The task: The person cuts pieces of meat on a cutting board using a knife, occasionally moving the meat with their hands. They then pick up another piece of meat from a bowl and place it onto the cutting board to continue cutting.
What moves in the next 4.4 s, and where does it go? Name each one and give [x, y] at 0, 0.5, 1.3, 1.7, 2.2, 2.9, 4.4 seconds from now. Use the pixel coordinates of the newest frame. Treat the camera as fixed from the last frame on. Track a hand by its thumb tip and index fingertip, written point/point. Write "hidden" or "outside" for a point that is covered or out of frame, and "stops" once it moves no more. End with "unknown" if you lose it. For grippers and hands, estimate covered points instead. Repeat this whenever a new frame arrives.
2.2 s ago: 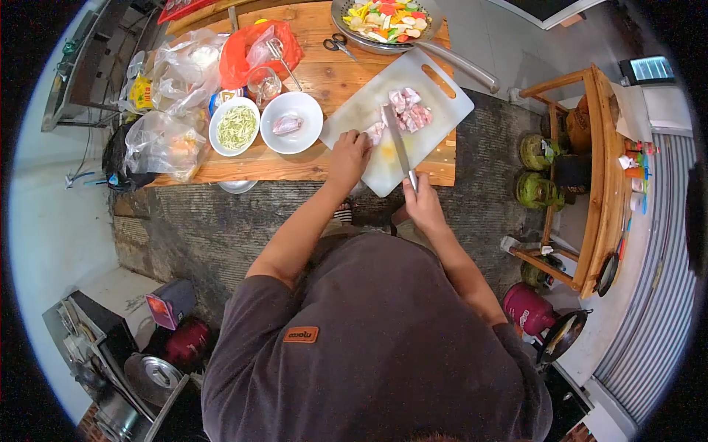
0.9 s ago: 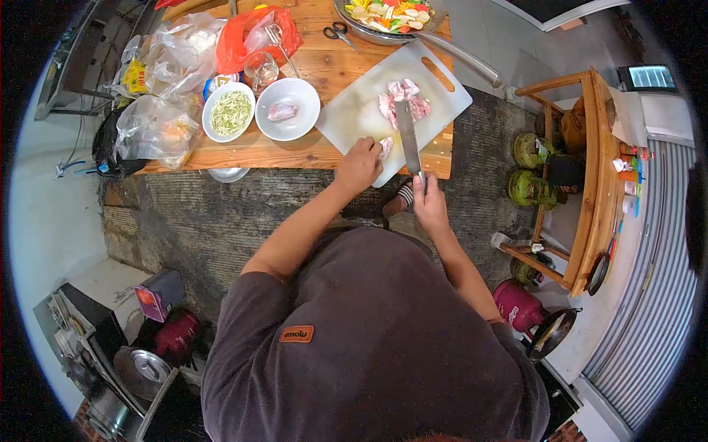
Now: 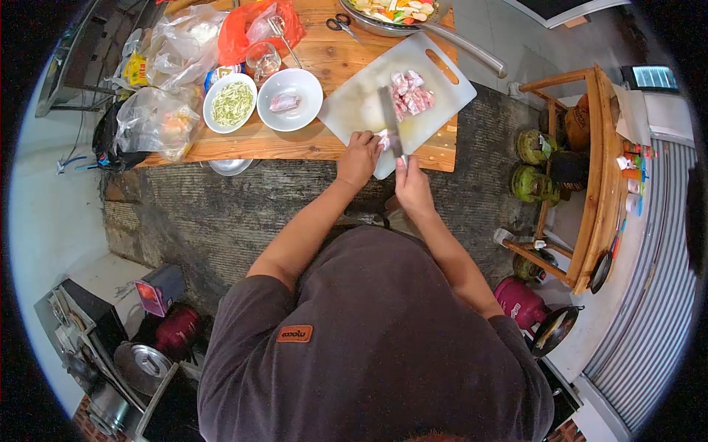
kitchen knife: [393, 128] [392, 123] [386, 122] [391, 122] [418, 135] [412, 135] [401, 139]
raw chicken piece on the bone: [382, 139] [381, 138] [382, 137] [382, 136] [386, 134] [373, 119] [375, 120]
right hand: [401, 160]/[407, 158] [398, 150]/[405, 151] [395, 150]/[403, 154] [398, 156]/[406, 158] [423, 168]/[425, 173] [420, 168]/[422, 175] [412, 170]/[416, 175]

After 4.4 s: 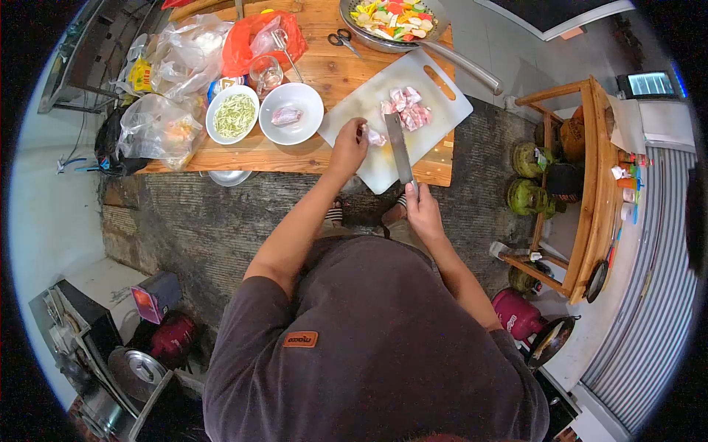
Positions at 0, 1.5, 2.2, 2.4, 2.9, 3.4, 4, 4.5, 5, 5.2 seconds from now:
kitchen knife: [399, 155] [381, 134] [386, 136] [381, 124] [389, 146] [375, 131] [381, 141] [395, 136] [388, 136] [382, 137]
raw chicken piece on the bone: [374, 136] [368, 130] [369, 125] [367, 121] [374, 129] [369, 130] [373, 138] [370, 129] stops
left hand: [367, 136]/[364, 124] [371, 144]/[370, 133] [373, 145]/[374, 133] [371, 143]/[373, 130] [375, 144]/[376, 133] [371, 144]/[370, 134] [372, 143]/[367, 137] [377, 136]/[362, 133] stops
right hand: [409, 185]/[413, 190] [394, 161]/[398, 167] [397, 160]/[397, 174] [392, 147]/[394, 158] [395, 172]/[393, 182] [380, 159]/[387, 171] [388, 169]/[402, 173] [408, 160]/[398, 174] [402, 162]/[397, 172] [398, 166]/[395, 178]

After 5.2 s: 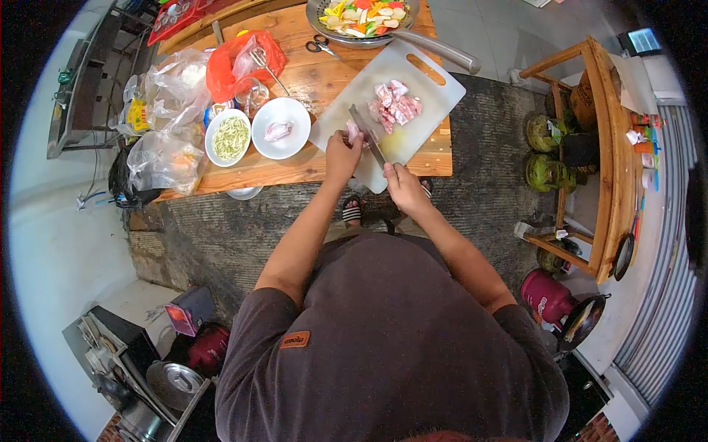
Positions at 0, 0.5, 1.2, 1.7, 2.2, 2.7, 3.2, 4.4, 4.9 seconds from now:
right hand: [388, 164]/[389, 176] [382, 165]/[383, 173] [380, 168]/[382, 180] [369, 163]/[375, 172] [371, 173]/[371, 183] [374, 165]/[371, 181] [371, 166]/[377, 176] [362, 160]/[374, 171] [383, 152]/[398, 161]

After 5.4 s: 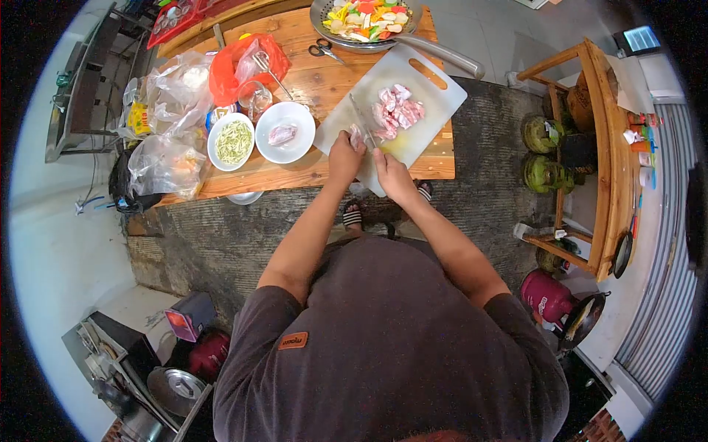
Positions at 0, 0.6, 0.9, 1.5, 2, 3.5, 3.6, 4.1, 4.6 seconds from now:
kitchen knife: [365, 125] [360, 128] [383, 127] [381, 133] [380, 140] [374, 130] [373, 133] [373, 136] [369, 127]
raw chicken piece on the bone: [356, 136] [340, 144] [370, 133] [367, 133] stops
left hand: [363, 143]/[351, 141] [347, 148]/[337, 146] [369, 135]/[363, 135] [367, 138]/[359, 131] [372, 150]/[369, 138] [368, 153]/[372, 138] stops
right hand: [377, 150]/[381, 164] [370, 149]/[381, 159] [394, 148]/[393, 168] [395, 163]/[397, 170] [390, 173]/[397, 177] [383, 156]/[381, 166] [382, 159]/[384, 174] [379, 158]/[383, 171] [375, 149]/[382, 163]

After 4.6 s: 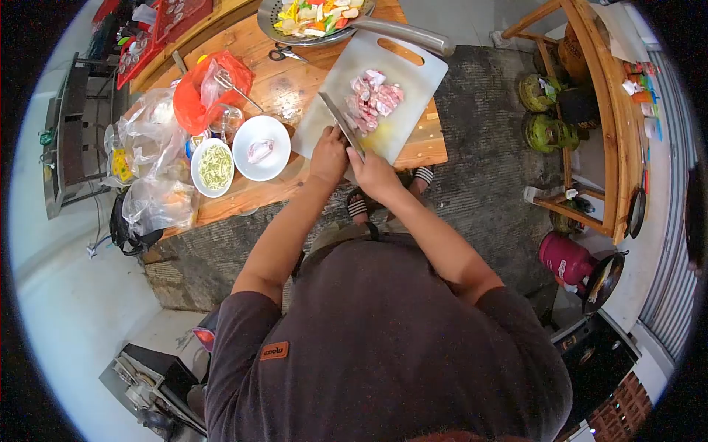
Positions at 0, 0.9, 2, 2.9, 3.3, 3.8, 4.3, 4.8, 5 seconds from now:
kitchen knife: [343, 126] [351, 134] [355, 123] [345, 133] [340, 129] [343, 133] [350, 114] [362, 133] [365, 139]
raw chicken piece on the bone: [338, 131] [339, 119] [339, 122] [337, 125] [334, 135] [334, 132] [325, 141] [338, 138] [340, 139]
left hand: [348, 148]/[349, 142] [348, 147]/[347, 140] [347, 148]/[347, 131] [345, 149]/[345, 138] [341, 156]/[340, 143] [339, 151]/[338, 141] [332, 148]/[324, 148] [340, 146]/[336, 143] [337, 138]/[327, 132]
right hand: [352, 150]/[365, 160] [364, 157]/[371, 163] [373, 147]/[383, 162] [357, 160]/[368, 166] [349, 154]/[367, 162] [353, 158]/[372, 164] [366, 139]/[378, 142] [379, 158]/[385, 175] [384, 164]/[389, 183]

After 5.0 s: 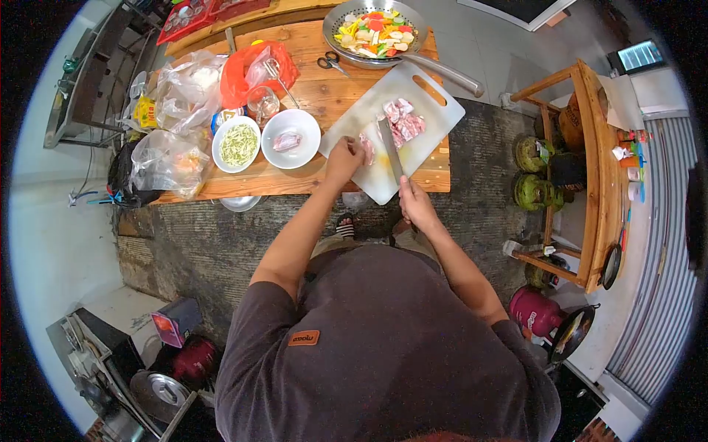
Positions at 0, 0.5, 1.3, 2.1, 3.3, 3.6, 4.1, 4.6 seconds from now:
kitchen knife: [392, 152] [401, 161] [396, 169] [378, 149] [395, 151] [396, 153] [391, 164] [385, 148]
left hand: [365, 147]/[355, 141] [367, 141]/[358, 132] [367, 156]/[358, 146] [365, 144]/[359, 140] [374, 154]/[364, 143] [373, 143]/[362, 131] [372, 172]/[370, 158] [369, 159]/[364, 150]
right hand: [404, 177]/[402, 196] [412, 189]/[411, 206] [408, 193]/[405, 210] [390, 167]/[384, 186] [406, 173]/[402, 191] [409, 178]/[403, 197] [404, 188]/[399, 206] [396, 173]/[389, 191]

